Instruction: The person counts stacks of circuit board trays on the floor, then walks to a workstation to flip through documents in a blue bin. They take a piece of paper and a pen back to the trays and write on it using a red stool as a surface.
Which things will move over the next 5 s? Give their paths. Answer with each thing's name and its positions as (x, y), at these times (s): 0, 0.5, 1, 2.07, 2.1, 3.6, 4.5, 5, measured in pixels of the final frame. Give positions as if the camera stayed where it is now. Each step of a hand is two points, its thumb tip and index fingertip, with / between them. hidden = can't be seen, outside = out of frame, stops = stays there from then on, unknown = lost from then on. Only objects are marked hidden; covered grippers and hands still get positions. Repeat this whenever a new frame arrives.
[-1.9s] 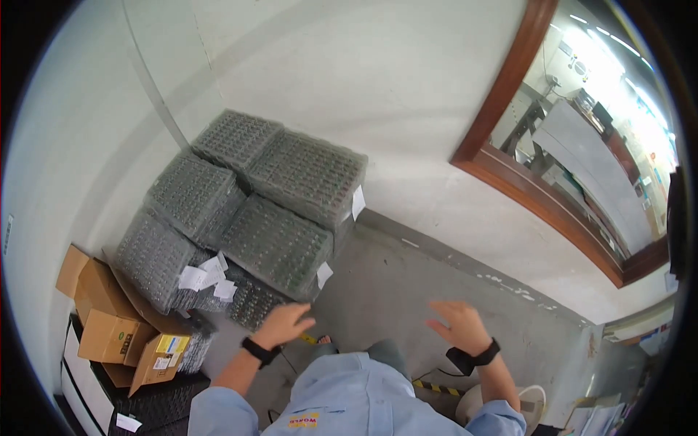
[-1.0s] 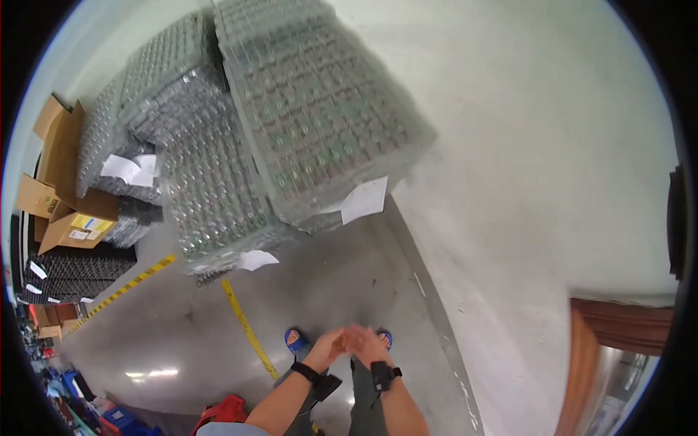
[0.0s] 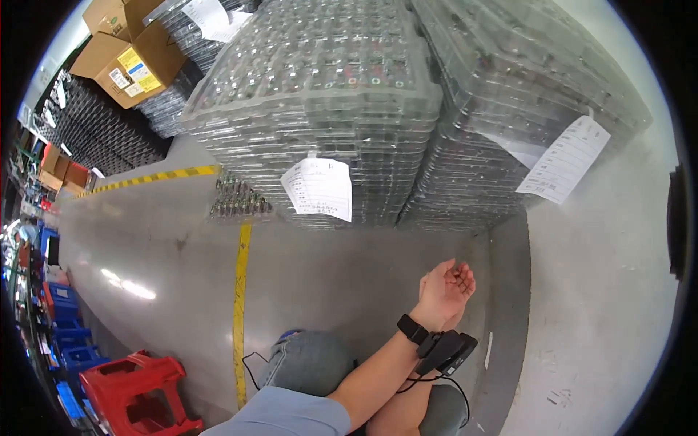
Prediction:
left hand: (452, 259)/(460, 265) (433, 278)/(437, 279) (428, 279)/(430, 279) (436, 246)/(460, 246) (435, 245)/(459, 244) (481, 310)/(479, 313) (488, 303)/(489, 316) (484, 300)/(486, 314)
right hand: (449, 275)/(435, 258) (440, 277)/(431, 266) (441, 279)/(437, 274) (461, 271)/(428, 252) (463, 270)/(427, 251) (513, 292)/(483, 248) (502, 290)/(475, 284) (500, 287)/(474, 287)

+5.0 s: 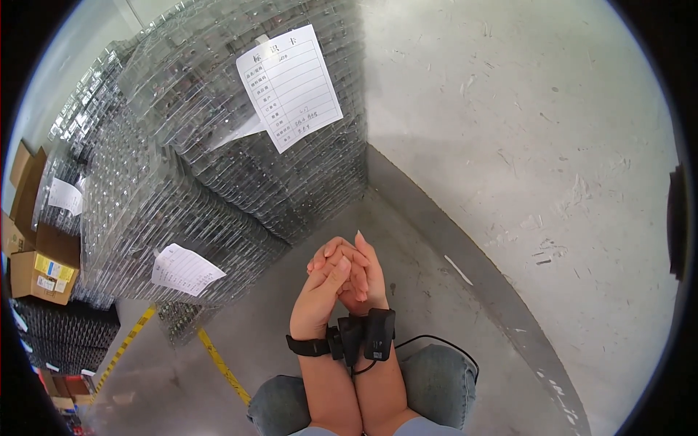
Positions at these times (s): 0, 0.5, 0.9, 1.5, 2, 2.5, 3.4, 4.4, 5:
left hand: (343, 257)/(365, 263) (342, 254)/(366, 262) (351, 255)/(370, 263) (362, 256)/(379, 263) (167, 311)/(164, 305) (211, 339)/(206, 337) (249, 301)/(246, 298) stops
right hand: (361, 232)/(329, 253) (362, 231)/(332, 254) (369, 230)/(339, 253) (373, 227)/(339, 245) (411, 172)/(379, 178) (268, 281)/(273, 278) (271, 315)/(266, 309) (286, 266)/(285, 265) (297, 261)/(296, 259)

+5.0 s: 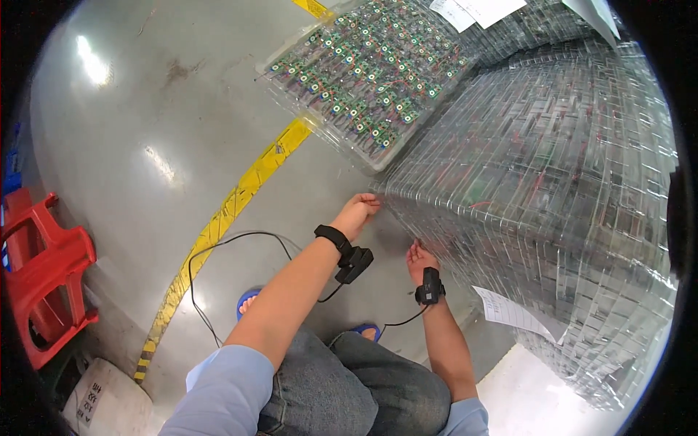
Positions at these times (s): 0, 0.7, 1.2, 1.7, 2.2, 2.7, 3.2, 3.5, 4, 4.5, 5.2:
left hand: (375, 209)/(375, 197) (374, 223)/(373, 195) (375, 230)/(376, 189) (374, 231)/(377, 189) (377, 233)/(384, 193) (375, 234)/(382, 192) (379, 217)/(391, 182) (388, 211)/(395, 181) (386, 210)/(396, 182) (385, 210)/(395, 182) (383, 221)/(400, 185)
right hand: (417, 247)/(417, 242) (390, 263)/(389, 251) (394, 243)/(388, 229) (419, 241)/(414, 228) (415, 241)/(413, 231) (410, 236)/(408, 226) (407, 238)/(403, 220) stops

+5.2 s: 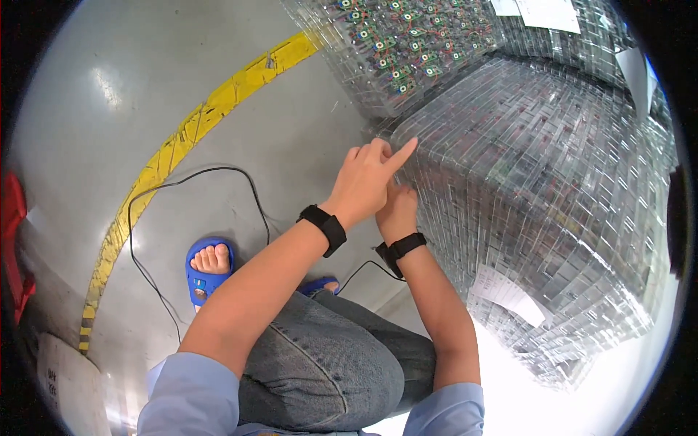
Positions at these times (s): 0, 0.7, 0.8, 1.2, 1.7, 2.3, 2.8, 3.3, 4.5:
left hand: (379, 172)/(412, 139) (388, 180)/(422, 143) (392, 186)/(427, 148) (382, 186)/(425, 147) (382, 179)/(434, 145) (400, 200)/(452, 160) (431, 206)/(489, 175) (425, 205)/(486, 169) (463, 234)/(535, 207)
right hand: (385, 194)/(385, 174) (379, 190)/(382, 178) (377, 189)/(381, 173) (386, 203)/(387, 198) (417, 199)/(418, 191) (436, 219)/(440, 217) (438, 227)/(440, 221) (459, 235)/(460, 238) (474, 253)/(476, 254)

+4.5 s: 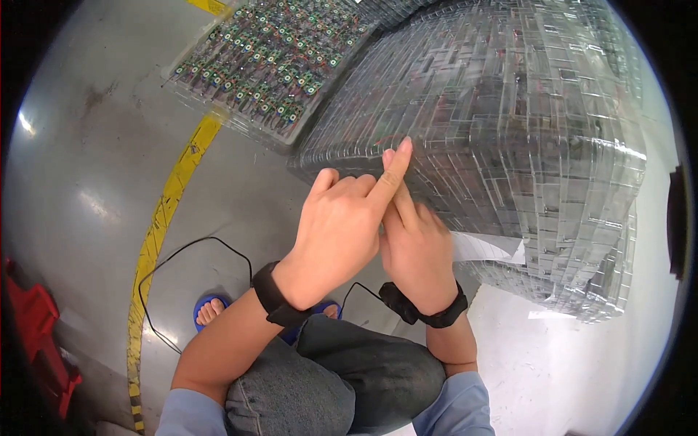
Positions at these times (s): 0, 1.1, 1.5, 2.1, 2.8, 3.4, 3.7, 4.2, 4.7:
empty clear plastic cover tray: hidden (580, 123) (580, 123) (580, 123) (580, 123) (580, 123) (584, 134) (600, 135) (575, 135)
left hand: (360, 208)/(406, 144) (372, 197)/(435, 137) (393, 191)/(473, 127) (394, 194)/(477, 127) (426, 198)/(514, 127) (519, 160)/(585, 99) (614, 153)/(644, 98) unknown
right hand: (394, 221)/(397, 221) (433, 236)/(436, 241) (434, 216)/(438, 227) (466, 218)/(471, 230) (488, 224)/(494, 230) (475, 211)/(475, 214) (477, 207)/(477, 205) (476, 206)/(474, 208) (442, 253)/(448, 254)

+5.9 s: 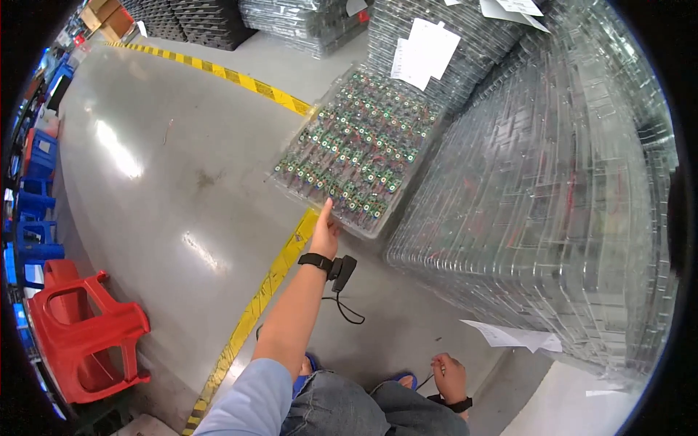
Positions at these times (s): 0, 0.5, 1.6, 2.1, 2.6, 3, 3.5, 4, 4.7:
short stack of clear trays with green circuit boards: (358, 147) (360, 153) (350, 169) (355, 163) (359, 162) (368, 157) (358, 149) stops
left hand: (326, 202)/(333, 207) (328, 202)/(331, 205) (339, 228)/(333, 219) (333, 224)/(327, 219) (339, 218)/(336, 215) (334, 217)/(333, 219) (333, 208)/(337, 214) (327, 212)/(329, 212) (374, 322)/(368, 324)
right hand: (436, 363)/(437, 361) (447, 342)/(448, 340) (438, 350)/(438, 347) (442, 341)/(442, 337) (435, 338)/(434, 335) (441, 329)/(439, 325) (461, 330)/(461, 326) (472, 332)/(470, 328) (452, 351)/(459, 346)

